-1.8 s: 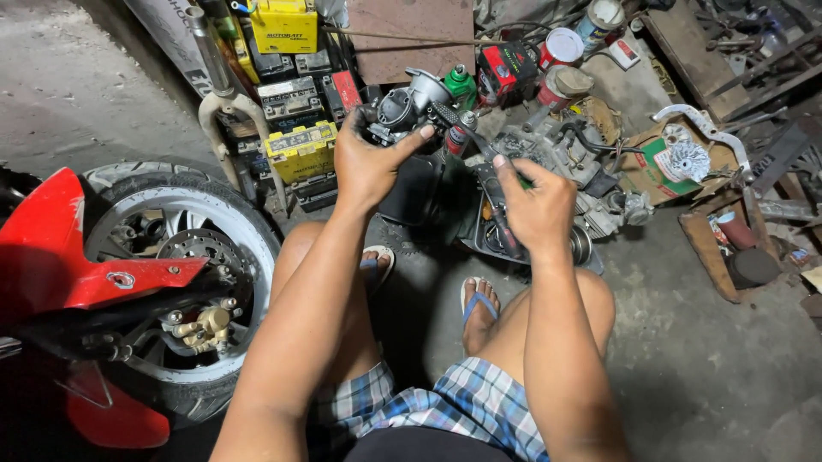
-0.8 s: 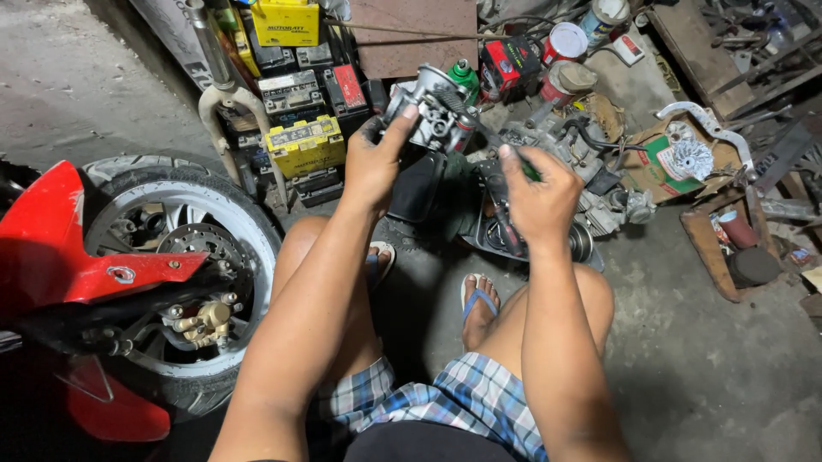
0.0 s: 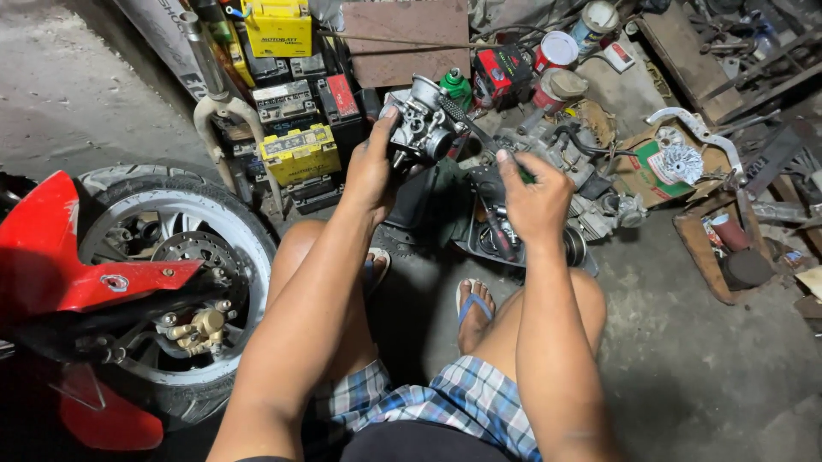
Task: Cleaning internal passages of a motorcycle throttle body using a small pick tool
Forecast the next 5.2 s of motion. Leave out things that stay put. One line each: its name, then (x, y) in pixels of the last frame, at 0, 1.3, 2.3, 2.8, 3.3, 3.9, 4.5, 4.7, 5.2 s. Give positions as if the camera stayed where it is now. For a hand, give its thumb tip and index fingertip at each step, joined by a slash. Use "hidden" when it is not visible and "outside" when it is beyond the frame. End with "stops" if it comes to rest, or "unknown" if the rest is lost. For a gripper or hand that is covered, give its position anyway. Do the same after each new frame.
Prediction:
silver metal carburetor (throttle body): (421, 122) (413, 120) (410, 125) (393, 116) (393, 116) (410, 123) (414, 125) (418, 127) (408, 118)
green-handled wire brush: (489, 141) (496, 154) (479, 143) (468, 177) (451, 171) (496, 155) (514, 151) (491, 160) (482, 155)
left hand: (402, 106)/(412, 126) (391, 111)/(391, 123) (384, 100)/(407, 130) (358, 95)/(388, 124) (356, 107)/(374, 127) (382, 109)/(380, 120) (388, 118)/(384, 132) (390, 113)/(396, 131) (375, 110)/(387, 123)
right hand: (502, 155)/(502, 165) (516, 166)/(521, 177) (496, 154)/(497, 163) (469, 188)/(485, 177) (459, 186)/(474, 179) (513, 162)/(518, 165) (534, 160)/(539, 167) (512, 167)/(515, 174) (504, 165)/(508, 176)

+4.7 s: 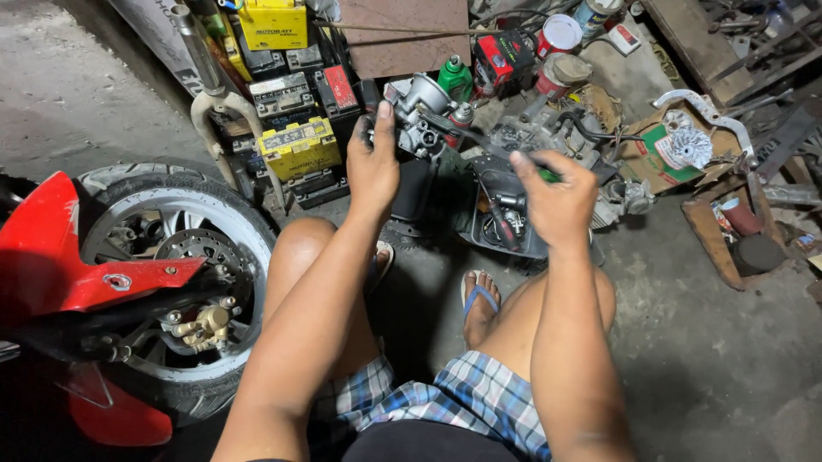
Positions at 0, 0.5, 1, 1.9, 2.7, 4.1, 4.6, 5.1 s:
silver metal carburetor (throttle body): (416, 115) (405, 107) (406, 107) (427, 114) (418, 112) (431, 116) stops
left hand: (387, 102)/(393, 121) (371, 100)/(385, 113) (363, 99)/(382, 100) (393, 113)/(392, 118) (386, 100)/(391, 113) (414, 113)/(401, 106) (418, 114)/(400, 108) (422, 116)/(400, 110)

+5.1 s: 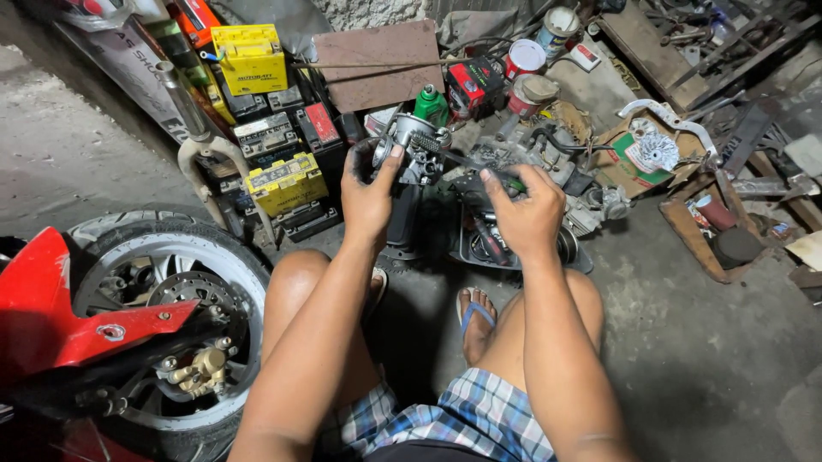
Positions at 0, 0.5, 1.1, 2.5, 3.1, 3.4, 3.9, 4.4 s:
silver metal carburetor (throttle body): (412, 150) (408, 152) (414, 151) (405, 157) (394, 156) stops
green-handled wire brush: (471, 164) (468, 169) (473, 172) (460, 166) (458, 163) (460, 168) (452, 175) (453, 176)
left hand: (400, 148)/(379, 143) (398, 149)/(377, 144) (410, 145)/(372, 142) (404, 157)/(379, 143) (408, 170)/(369, 147) (407, 169)/(365, 146) (404, 165)/(362, 144) (401, 167)/(368, 155)
right hand: (488, 172)/(503, 177) (486, 178)/(499, 183) (487, 181)/(504, 185) (476, 176)/(488, 185) (479, 176)/(489, 188) (478, 181)/(488, 192) (467, 187)/(481, 197) (469, 186)/(481, 197)

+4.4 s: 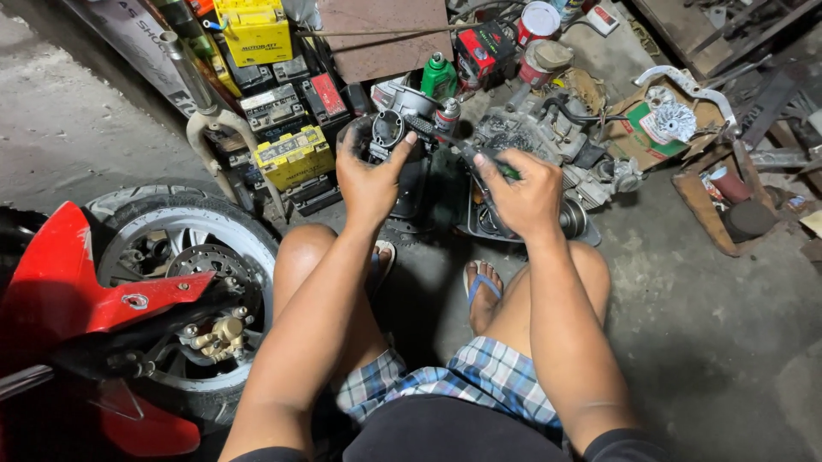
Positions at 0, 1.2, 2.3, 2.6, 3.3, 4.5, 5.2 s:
silver metal carburetor (throttle body): (401, 123) (404, 125) (394, 116) (388, 119) (376, 105) (371, 103) (392, 111)
green-handled wire brush: (464, 148) (466, 143) (459, 146) (451, 161) (458, 151) stops
left hand: (412, 138)/(378, 126) (416, 148)/(380, 131) (398, 124)/(376, 127) (381, 125)/(366, 134) (374, 116)/(354, 131) (353, 108)/(352, 117) (386, 116)/(367, 114)
right hand: (480, 157)/(492, 168) (480, 150)/(493, 162) (478, 160)/(492, 176) (467, 170)/(486, 180) (479, 159)/(484, 177) (474, 162)/(481, 181) (478, 155)/(485, 165)

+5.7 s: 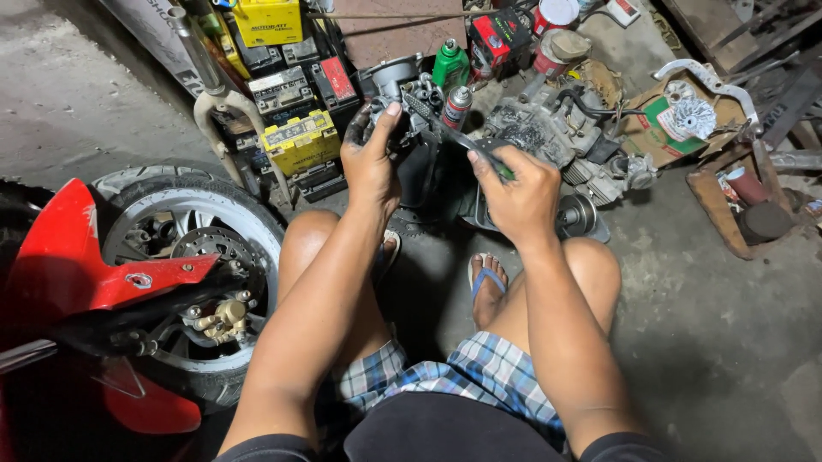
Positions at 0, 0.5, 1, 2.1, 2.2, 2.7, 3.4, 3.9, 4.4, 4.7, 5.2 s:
silver metal carburetor (throttle body): (402, 99) (405, 99) (415, 102) (436, 122) (439, 124) (416, 105) (398, 97) (391, 94) (389, 89) stops
green-handled wire brush: (461, 139) (461, 137) (505, 133) (509, 137) (500, 138) (492, 137) (476, 136) (472, 133) (473, 126) (473, 134) (459, 137)
left hand: (401, 101)/(376, 103) (402, 104)/(376, 102) (397, 98)/(391, 96) (418, 115)/(411, 106) (422, 119)/(412, 108) (405, 103)/(382, 92) (405, 106)/(372, 90) (401, 104)/(362, 87) (390, 98)/(361, 90) (375, 86)/(371, 94) (370, 93)/(377, 90)
right hand: (476, 156)/(489, 162) (476, 155)/(487, 166) (525, 142)/(526, 165) (529, 143)/(535, 167) (521, 144)/(527, 166) (510, 140)/(522, 163) (494, 144)/(512, 174) (490, 149)/(504, 171) (489, 146)/(500, 163) (490, 148)/(496, 168) (474, 151)/(489, 159)

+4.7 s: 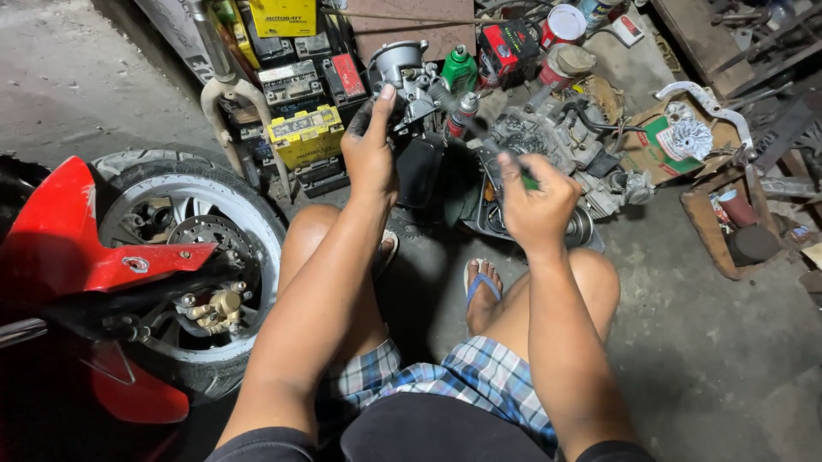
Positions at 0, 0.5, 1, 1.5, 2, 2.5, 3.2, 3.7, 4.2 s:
left hand: (394, 84)/(387, 93) (389, 90)/(395, 89) (388, 91)/(396, 95) (378, 86)/(398, 91) (366, 85)/(384, 87) (369, 75)/(393, 93) (381, 78)/(401, 101) (388, 76)/(400, 97) (383, 83)/(392, 97)

